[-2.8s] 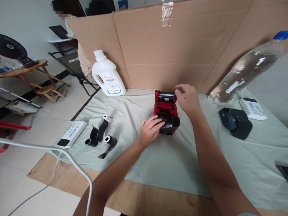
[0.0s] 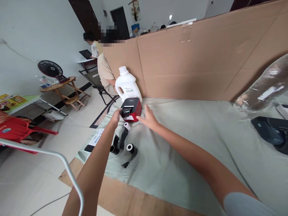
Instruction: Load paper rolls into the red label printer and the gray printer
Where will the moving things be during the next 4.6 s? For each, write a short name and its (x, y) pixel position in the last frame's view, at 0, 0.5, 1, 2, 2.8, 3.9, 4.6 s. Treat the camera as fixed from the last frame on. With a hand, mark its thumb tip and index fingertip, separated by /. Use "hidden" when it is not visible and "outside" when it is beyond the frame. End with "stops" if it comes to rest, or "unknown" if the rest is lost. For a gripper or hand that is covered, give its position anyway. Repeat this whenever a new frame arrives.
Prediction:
dark gray printer: (273, 132) (275, 132) (276, 129) (196, 129) (188, 133) stops
white paper roll with black tail: (127, 127) (128, 126) (119, 143) (122, 149) stops
left hand: (121, 110)/(123, 110) (130, 127)/(128, 124) (124, 141)/(118, 139) (184, 128)/(184, 121) (178, 131)/(179, 125) (168, 139)/(180, 129) (168, 137)/(179, 128)
right hand: (137, 117)/(143, 104) (262, 122)/outside (254, 133)/outside (189, 134)/(208, 117) (181, 141)/(196, 123) (198, 133)/(191, 125) (202, 131)/(195, 127)

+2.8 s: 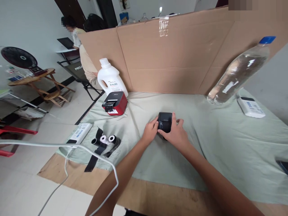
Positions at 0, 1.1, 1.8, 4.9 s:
black paper roll with white end: (113, 140) (113, 140) (113, 140) (133, 120)
left hand: (157, 121)/(160, 116) (150, 129)/(161, 120) (150, 127)/(160, 119) (149, 116)/(149, 115)
right hand: (160, 129)/(173, 113) (175, 122)/(170, 116) (177, 120)/(172, 117) (135, 124)/(134, 119)

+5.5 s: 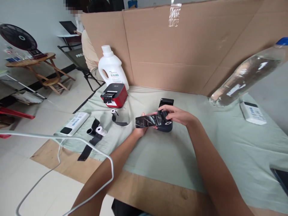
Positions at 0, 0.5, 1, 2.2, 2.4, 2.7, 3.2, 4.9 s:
red label printer: (114, 96) (114, 96) (114, 96) (114, 96) (114, 96) (114, 96) (114, 96) (124, 92)
dark gray printer: (166, 118) (166, 117) (165, 117) (164, 121) (164, 121) (169, 118) (230, 123) (235, 122)
left hand: (145, 111)/(158, 115) (150, 116)/(158, 114) (162, 130)/(163, 118) (158, 137)/(165, 134) (157, 136)/(161, 138) stops
right hand: (166, 118)/(159, 111) (168, 115)/(163, 106) (166, 114)/(161, 111) (164, 116)/(168, 110) (157, 118)/(165, 109) (163, 118)/(171, 107) (223, 116)/(234, 109) (124, 103)/(132, 91)

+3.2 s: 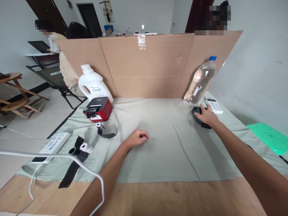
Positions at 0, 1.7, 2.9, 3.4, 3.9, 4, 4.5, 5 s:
red label printer: (99, 110) (107, 104) (148, 118) stops
right hand: (194, 112)/(200, 105) (109, 115)/(115, 103) (148, 130)/(155, 113) (148, 130)/(156, 112) (149, 129)/(156, 113) (149, 130)/(156, 113) (149, 130)/(157, 112) (149, 129)/(158, 111)

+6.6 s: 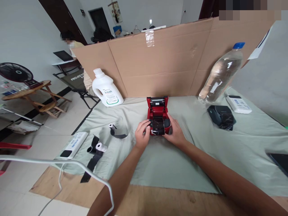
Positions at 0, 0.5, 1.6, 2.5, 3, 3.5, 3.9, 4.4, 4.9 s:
black paper roll with white end: (158, 119) (158, 119) (158, 118) (97, 127) (106, 136) (104, 134) stops
thin black roll with hollow core: (91, 151) (91, 151) (91, 151) (91, 151) (91, 151) (90, 151) (91, 122) (159, 115) (158, 117)
left hand: (148, 126)/(151, 123) (152, 131)/(152, 125) (151, 131)/(153, 126) (157, 134)/(155, 125) (151, 129)/(153, 126) (149, 130)/(152, 125) (152, 131)/(153, 127) (151, 130)/(152, 126) (153, 131)/(154, 124)
right hand: (161, 131)/(168, 113) (165, 131)/(167, 115) (161, 119)/(159, 119) (94, 119)/(95, 123) (99, 131)/(101, 130) (93, 148)/(89, 150) (91, 128)/(96, 120) (160, 116)/(160, 114) (160, 117)/(158, 116)

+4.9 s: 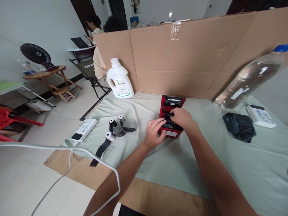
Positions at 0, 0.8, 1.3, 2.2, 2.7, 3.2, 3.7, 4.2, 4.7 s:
red label printer: (171, 118) (172, 121) (171, 120) (171, 121) (158, 111) (122, 101) stops
dark gray printer: (239, 126) (239, 126) (239, 126) (239, 126) (239, 126) (239, 126) (239, 126) (237, 125) (222, 121)
left hand: (165, 130)/(167, 122) (166, 131)/(170, 128) (164, 127)/(163, 117) (163, 128)/(161, 116) (146, 112)/(150, 105) (113, 100)/(116, 98) (109, 102)/(109, 101) (123, 117)/(123, 116) (128, 118)/(127, 113)
right hand: (172, 117)/(170, 115) (181, 110)/(181, 106) (179, 120)/(181, 108) (182, 120)/(181, 113) (158, 123)/(167, 104) (120, 107)/(127, 93) (138, 109)/(143, 96) (234, 122)/(266, 118) (213, 124)/(240, 116)

